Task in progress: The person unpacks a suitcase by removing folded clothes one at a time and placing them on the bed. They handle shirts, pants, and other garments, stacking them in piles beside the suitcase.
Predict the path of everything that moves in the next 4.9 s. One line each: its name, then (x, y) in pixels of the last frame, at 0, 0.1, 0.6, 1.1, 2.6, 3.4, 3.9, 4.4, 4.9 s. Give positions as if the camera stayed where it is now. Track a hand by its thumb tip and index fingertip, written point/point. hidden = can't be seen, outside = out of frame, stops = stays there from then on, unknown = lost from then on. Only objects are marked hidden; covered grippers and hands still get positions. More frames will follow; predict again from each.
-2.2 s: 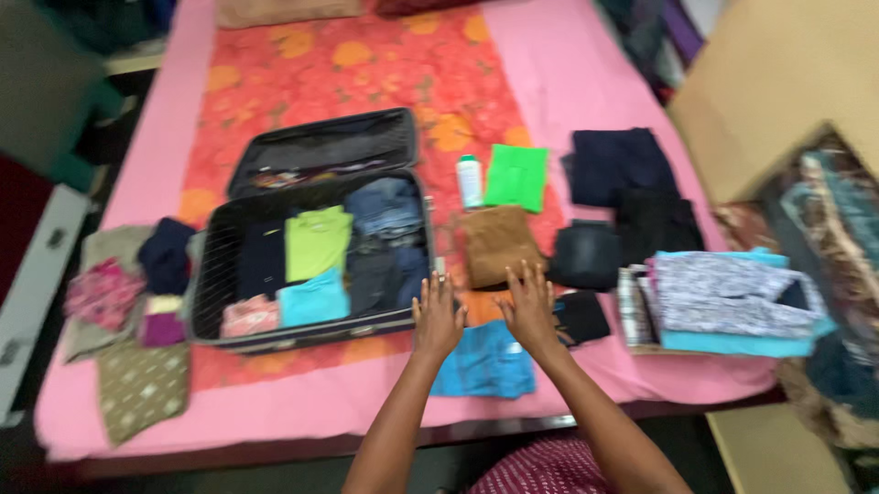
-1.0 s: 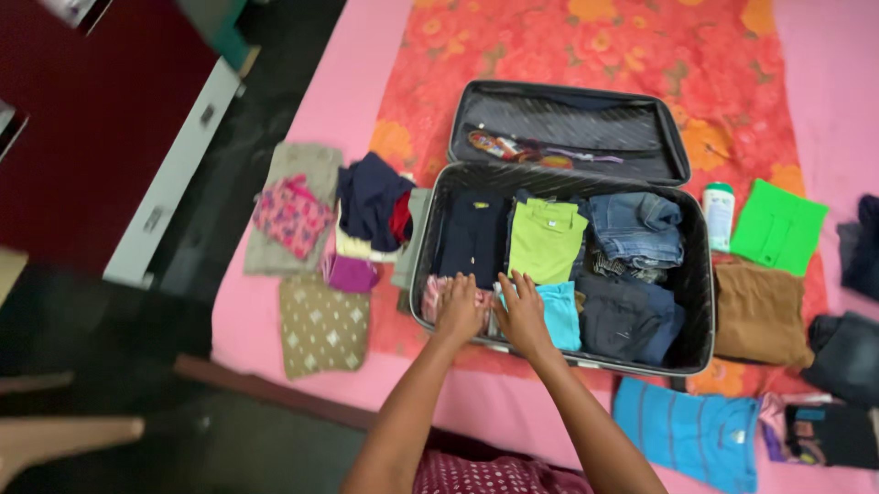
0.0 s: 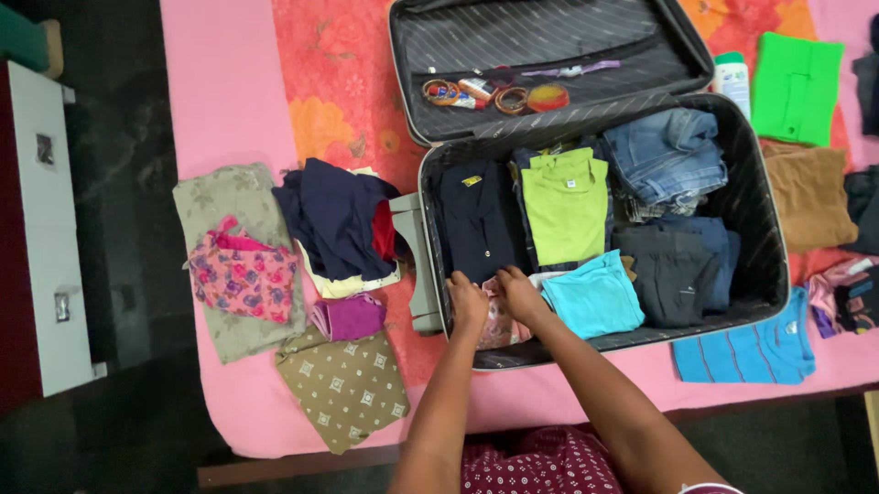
navy folded shirt with yellow tag: (481, 224) (481, 224) (473, 216) (472, 204) (693, 405) outside outside outside outside
left hand: (474, 282)/(462, 275) (476, 290)/(452, 269) (472, 268)/(466, 278) (458, 221)/(457, 231) (697, 419)/(703, 378) outside outside outside outside
right hand: (497, 290)/(498, 269) (495, 282)/(497, 266) (494, 300)/(484, 279) (492, 267)/(481, 233) (762, 399)/(775, 361) outside outside outside outside

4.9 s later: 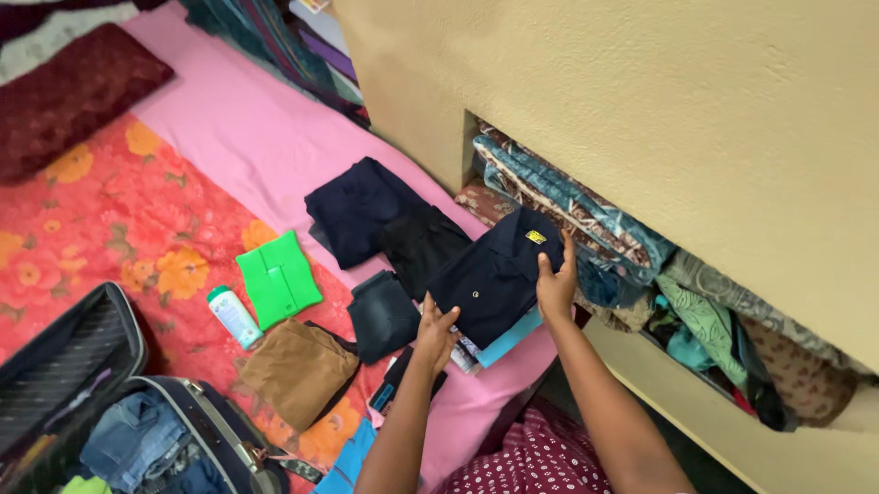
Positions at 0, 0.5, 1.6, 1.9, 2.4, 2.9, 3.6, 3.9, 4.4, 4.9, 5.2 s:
left hand: (452, 308)/(446, 287) (458, 310)/(435, 295) (473, 333)/(455, 302) (461, 348)/(439, 317) outside outside outside outside outside outside outside
right hand: (540, 252)/(564, 229) (538, 268)/(570, 237) (514, 286)/(512, 265) (493, 294)/(487, 272) (346, 467)/(320, 450) outside outside outside outside outside outside

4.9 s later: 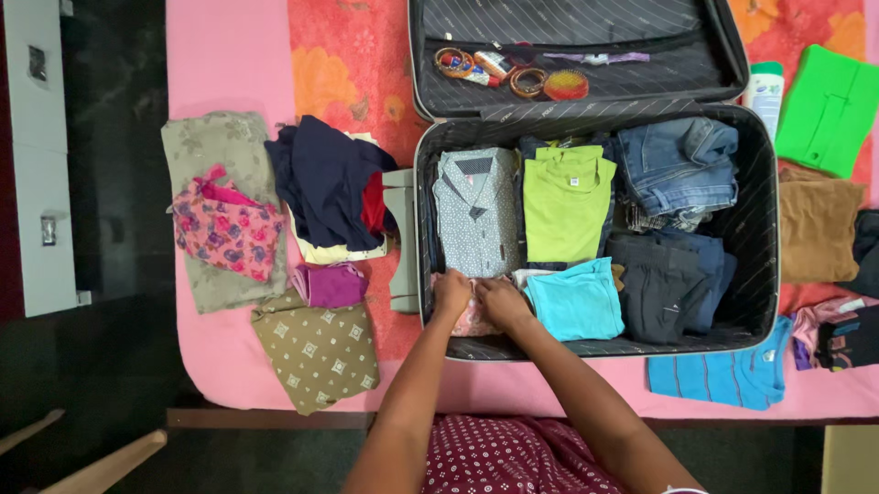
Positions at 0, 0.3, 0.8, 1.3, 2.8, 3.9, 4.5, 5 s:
light blue patterned folded shirt: (477, 214) (476, 212) (486, 200) (484, 209) (602, 447) outside outside outside
left hand: (468, 270)/(462, 270) (459, 267)/(446, 267) (490, 245)/(483, 249) (477, 232)/(475, 211) (562, 425)/(579, 416) outside outside outside
right hand: (481, 300)/(475, 285) (481, 301)/(475, 283) (498, 262)/(497, 236) (488, 282)/(484, 256) (668, 462)/(658, 422) outside outside outside

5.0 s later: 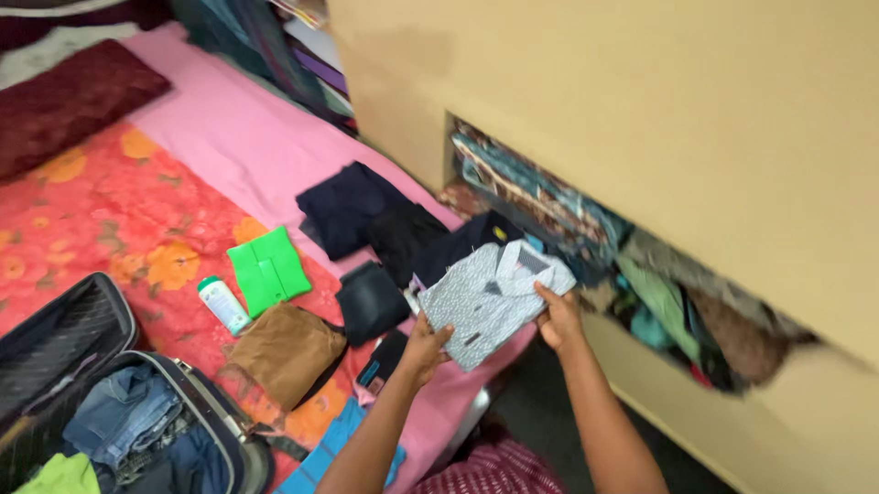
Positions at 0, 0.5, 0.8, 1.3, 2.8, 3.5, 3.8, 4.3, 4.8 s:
light blue patterned folded shirt: (490, 301) (478, 267) (475, 266) (479, 275) (479, 275) hidden hidden hidden hidden
left hand: (452, 328)/(439, 302) (446, 298)/(411, 283) (453, 306)/(426, 293) (455, 311)/(446, 284) outside outside outside outside outside
right hand: (536, 285)/(541, 271) (519, 266)/(523, 250) (520, 257)/(520, 239) (509, 263)/(504, 245) outside outside outside outside outside

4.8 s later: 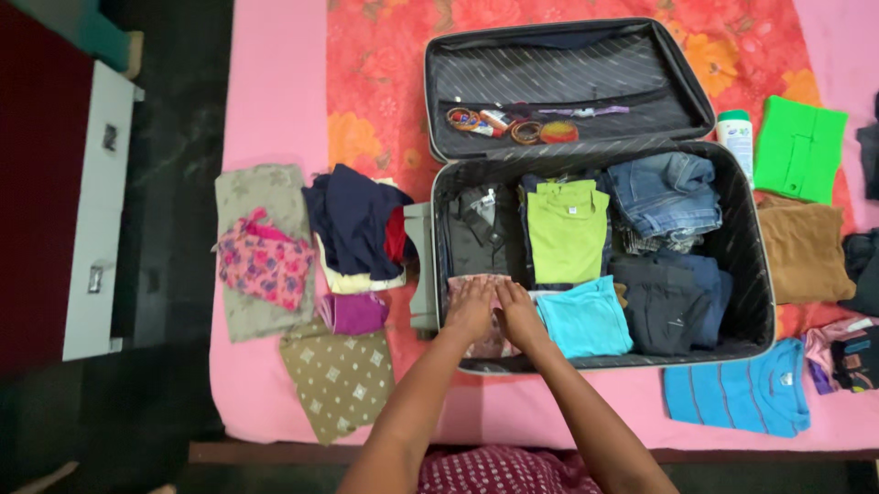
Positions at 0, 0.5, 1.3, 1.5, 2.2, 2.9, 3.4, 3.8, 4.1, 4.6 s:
dark grey folded shirt: (483, 231) (483, 231) (479, 245) (480, 246) (485, 226) (485, 232) (505, 268) (524, 326) (579, 397) (742, 482)
left hand: (489, 308)/(489, 278) (487, 333)/(483, 319) (469, 309)/(445, 282) (465, 306)/(452, 290) (477, 252)/(478, 267) (483, 260)/(468, 229) (480, 274)/(479, 240) (491, 359)/(492, 309) (533, 437)/(549, 379) outside/(743, 482)
right hand: (498, 312)/(498, 284) (482, 295)/(480, 275) (483, 316)/(482, 311) (485, 311)/(483, 306) (496, 276)/(488, 256) (496, 276)/(497, 264) (555, 251)/(515, 258) (574, 294)/(551, 293) (626, 409)/(626, 376) outside

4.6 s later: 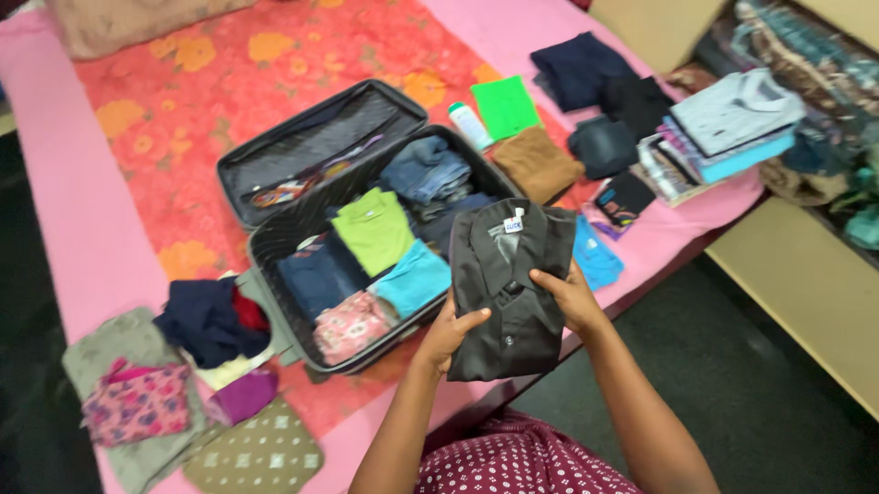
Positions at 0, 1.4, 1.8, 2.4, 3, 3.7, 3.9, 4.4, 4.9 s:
dark grey folded shirt: (510, 290) (738, 179) (751, 92) (717, 106) (716, 107) (720, 117) (721, 125) stops
left hand: (488, 315)/(473, 275) (729, 152)/(721, 150) (717, 93)/(720, 90) (680, 128)/(660, 105) (704, 118)/(688, 121) (690, 135)/(674, 134) (693, 149)/(677, 154) (717, 123)/(698, 89) (647, 156)/(619, 140)
right hand: (534, 273)/(540, 245) (770, 171)/(783, 153) (784, 94)/(815, 80) (771, 105)/(770, 107) (767, 101)/(761, 100) (774, 115)/(774, 116) (778, 116)/(780, 114) (772, 84)/(773, 66) (693, 129)/(686, 113)

